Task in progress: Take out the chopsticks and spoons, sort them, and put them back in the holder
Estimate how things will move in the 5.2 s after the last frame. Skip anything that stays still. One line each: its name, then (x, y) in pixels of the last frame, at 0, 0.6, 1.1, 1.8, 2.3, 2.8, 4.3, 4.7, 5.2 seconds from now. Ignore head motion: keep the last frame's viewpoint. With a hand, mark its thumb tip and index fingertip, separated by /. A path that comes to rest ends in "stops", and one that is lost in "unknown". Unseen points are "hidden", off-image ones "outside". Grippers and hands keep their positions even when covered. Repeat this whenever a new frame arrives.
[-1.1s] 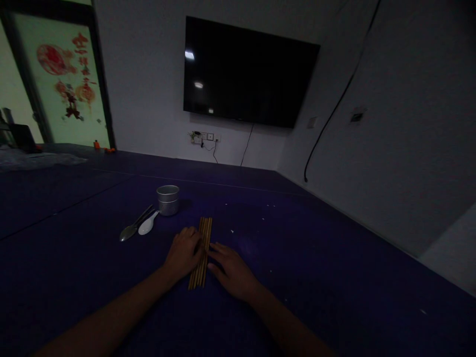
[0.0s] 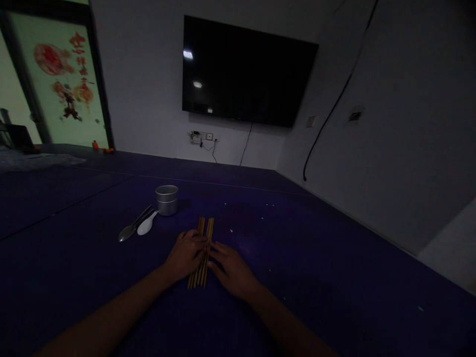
left hand: (204, 250)/(213, 249) (203, 250)/(210, 249) (205, 254)/(212, 251) (210, 252)/(215, 248) (203, 250)/(216, 247) (201, 252)/(214, 248) (199, 244)/(210, 233) (200, 243)/(205, 237) (202, 246)/(202, 242)
right hand: (207, 265)/(201, 252) (211, 260)/(204, 250) (213, 259)/(211, 259) (223, 258)/(222, 266) (212, 260)/(214, 274) (208, 263)/(207, 271) (206, 265)/(202, 248) (207, 263)/(204, 246) (204, 267)/(202, 247)

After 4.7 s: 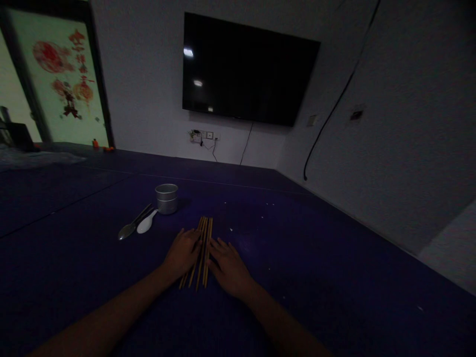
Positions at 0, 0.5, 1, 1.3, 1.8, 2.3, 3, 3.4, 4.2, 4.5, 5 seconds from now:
right hand: (206, 262)/(204, 245) (204, 265)/(202, 246) (204, 266)/(202, 246) (203, 267)/(202, 247) (201, 271)/(201, 247) (200, 272)/(202, 245) (200, 272)/(201, 246) (200, 272)/(201, 247) (201, 272)/(201, 248) (200, 272)/(202, 247) (202, 268)/(201, 249)

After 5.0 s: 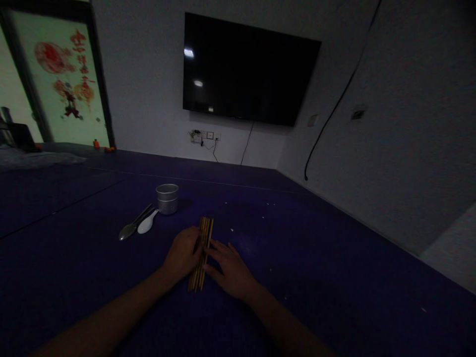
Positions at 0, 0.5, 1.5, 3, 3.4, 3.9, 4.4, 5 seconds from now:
left hand: (201, 243)/(204, 240) (202, 250)/(207, 248) (203, 252)/(205, 249) (198, 247)/(205, 245) (197, 247)/(200, 247) (197, 244)/(203, 239) (199, 244)/(204, 235) (204, 245)/(207, 237)

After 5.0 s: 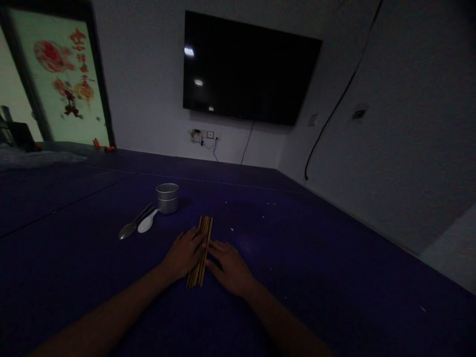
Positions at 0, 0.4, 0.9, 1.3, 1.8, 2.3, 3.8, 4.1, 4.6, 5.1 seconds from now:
right hand: (204, 263)/(201, 247) (204, 265)/(203, 246) (205, 262)/(202, 246) (206, 261)/(201, 247) (206, 262)/(201, 248) (205, 262)/(201, 247) (207, 259)/(208, 253) (212, 262)/(210, 259) (217, 260)/(214, 264) (222, 262)/(217, 264)

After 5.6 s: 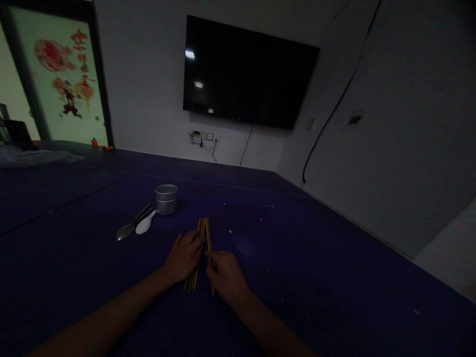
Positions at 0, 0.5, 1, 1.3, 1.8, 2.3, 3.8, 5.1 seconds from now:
left hand: (200, 248)/(207, 241) (204, 248)/(206, 241) (205, 256)/(207, 240) (203, 251)/(206, 241) (204, 254)/(206, 239) (202, 251)/(206, 239) (201, 250)/(206, 241) (197, 247)/(201, 235)
right hand: (210, 263)/(200, 258) (213, 257)/(202, 256) (210, 260)/(202, 267) (206, 265)/(200, 255) (202, 267)/(201, 248) (200, 267)/(199, 248) (200, 269)/(199, 247) (197, 274)/(198, 247)

